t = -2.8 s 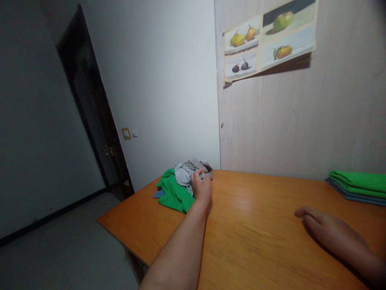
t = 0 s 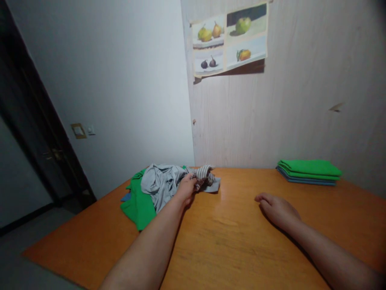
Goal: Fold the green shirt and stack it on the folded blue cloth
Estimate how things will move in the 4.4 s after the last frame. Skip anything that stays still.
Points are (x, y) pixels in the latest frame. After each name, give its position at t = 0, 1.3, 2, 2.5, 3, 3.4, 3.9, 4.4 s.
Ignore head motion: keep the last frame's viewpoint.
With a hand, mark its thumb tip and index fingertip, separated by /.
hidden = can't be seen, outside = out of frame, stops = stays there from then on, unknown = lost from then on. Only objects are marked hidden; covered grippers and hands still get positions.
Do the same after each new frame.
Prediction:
grey and white striped polo shirt: (204, 178) (211, 189) (240, 202) (240, 201) (231, 192) (231, 193) (233, 197) (236, 196)
bunch of grey and green clothes: (154, 190) (146, 191) (151, 189) stops
left hand: (200, 180)/(202, 178) (182, 189)/(179, 182) (196, 185)/(195, 181) (209, 193)/(208, 197) (189, 176)/(189, 183) (185, 175)/(186, 181) (192, 177)/(192, 179) (211, 207)/(212, 198)
right hand: (262, 201)/(256, 201) (232, 199)/(229, 199) (273, 196)/(277, 205) (272, 206)/(277, 214) (292, 194)/(296, 204) (302, 193)/(302, 200) (300, 187)/(301, 187) unknown

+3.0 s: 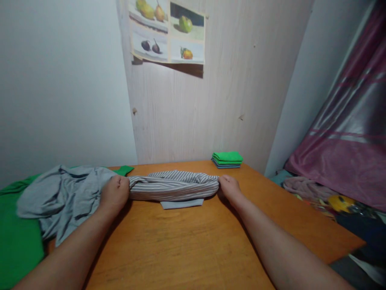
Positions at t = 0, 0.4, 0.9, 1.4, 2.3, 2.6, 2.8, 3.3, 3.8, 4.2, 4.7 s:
grey and white striped polo shirt: (175, 187) (175, 188) (176, 191) (179, 190) (175, 192) (180, 191) (180, 190) (177, 191) (176, 196) (179, 200) (180, 200)
left hand: (126, 178)/(126, 187) (119, 178)/(120, 186) (129, 180)/(130, 182) (154, 208)/(156, 198) (147, 179)/(144, 184) (166, 212)/(168, 204) (164, 213)/(168, 206) (163, 184)/(161, 189) (163, 179)/(165, 183) (168, 185)/(164, 191) (138, 191)/(136, 185)
right hand: (219, 179)/(221, 186) (224, 177)/(224, 182) (223, 173)/(224, 172) unknown

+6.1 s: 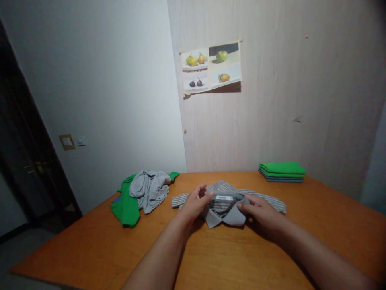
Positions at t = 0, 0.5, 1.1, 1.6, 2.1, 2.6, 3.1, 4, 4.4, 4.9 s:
left hand: (213, 193)/(208, 187) (215, 201)/(217, 200) (211, 195)/(212, 194) (210, 192)/(213, 194) (209, 191)/(212, 194) (207, 190)/(209, 196) (202, 186)/(206, 193) (224, 214)/(223, 216) (230, 216)/(226, 213) (229, 213)/(222, 215)
right hand: (238, 207)/(236, 207) (241, 200)/(237, 197) (243, 201)/(237, 198) (243, 202)/(242, 203) (243, 200)/(241, 203) (241, 197)/(240, 200) (244, 193)/(242, 197) (231, 211)/(227, 204) (232, 211)/(234, 215) (230, 213)/(231, 217)

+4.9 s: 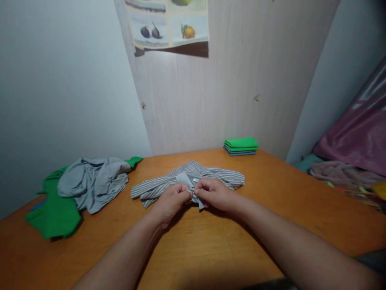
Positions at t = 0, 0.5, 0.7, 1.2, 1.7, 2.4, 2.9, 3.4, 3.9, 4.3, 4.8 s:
grey and white striped polo shirt: (191, 180) (190, 179) (190, 179) (190, 179) (192, 180) (192, 182) (196, 190) (192, 190) (193, 186) stops
left hand: (194, 194)/(188, 197) (193, 196)/(189, 199) (195, 195)/(190, 199) (193, 195)/(190, 198) (193, 189)/(191, 189) (195, 194)/(196, 189) (192, 194)/(190, 190) (195, 189)/(188, 191) (193, 188)/(189, 192) (195, 189)/(191, 193) (196, 190)/(194, 192)
right hand: (196, 193)/(197, 196) (200, 198)/(199, 197) (199, 198)/(200, 197) (196, 196)/(199, 196) (199, 189)/(201, 188) (203, 185)/(204, 186) (207, 173)/(210, 177) (201, 183)/(202, 186) (195, 192)/(198, 195) stops

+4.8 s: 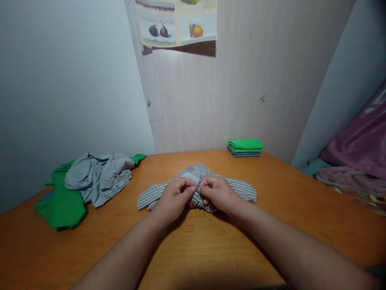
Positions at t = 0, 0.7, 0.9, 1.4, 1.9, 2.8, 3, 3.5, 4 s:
grey and white striped polo shirt: (197, 184) (198, 184) (198, 184) (198, 185) (198, 182) (200, 204) (201, 206) (198, 208) (196, 208)
left hand: (199, 189)/(197, 191) (199, 190)/(198, 187) (201, 193)/(200, 189) (191, 185)/(190, 186) (183, 188)/(184, 176) (185, 181)/(184, 178) (202, 192)/(197, 188) (198, 192)/(194, 195) (196, 188)/(192, 192)
right hand: (199, 190)/(202, 192) (201, 188)/(203, 191) (201, 188)/(203, 190) (210, 172)/(211, 176) (216, 169)/(216, 172) (213, 168)/(213, 170) (213, 168)/(213, 172) (204, 181)/(205, 184) (200, 192)/(201, 192)

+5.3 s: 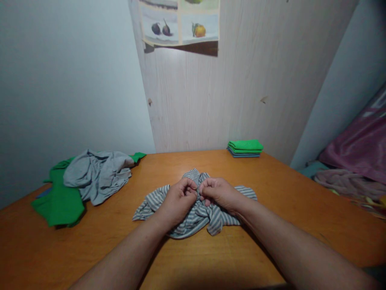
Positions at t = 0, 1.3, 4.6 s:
grey and white striped polo shirt: (197, 209) (196, 202) (183, 188)
left hand: (198, 194)/(198, 192) (186, 188)/(186, 180) (129, 160)/(126, 167)

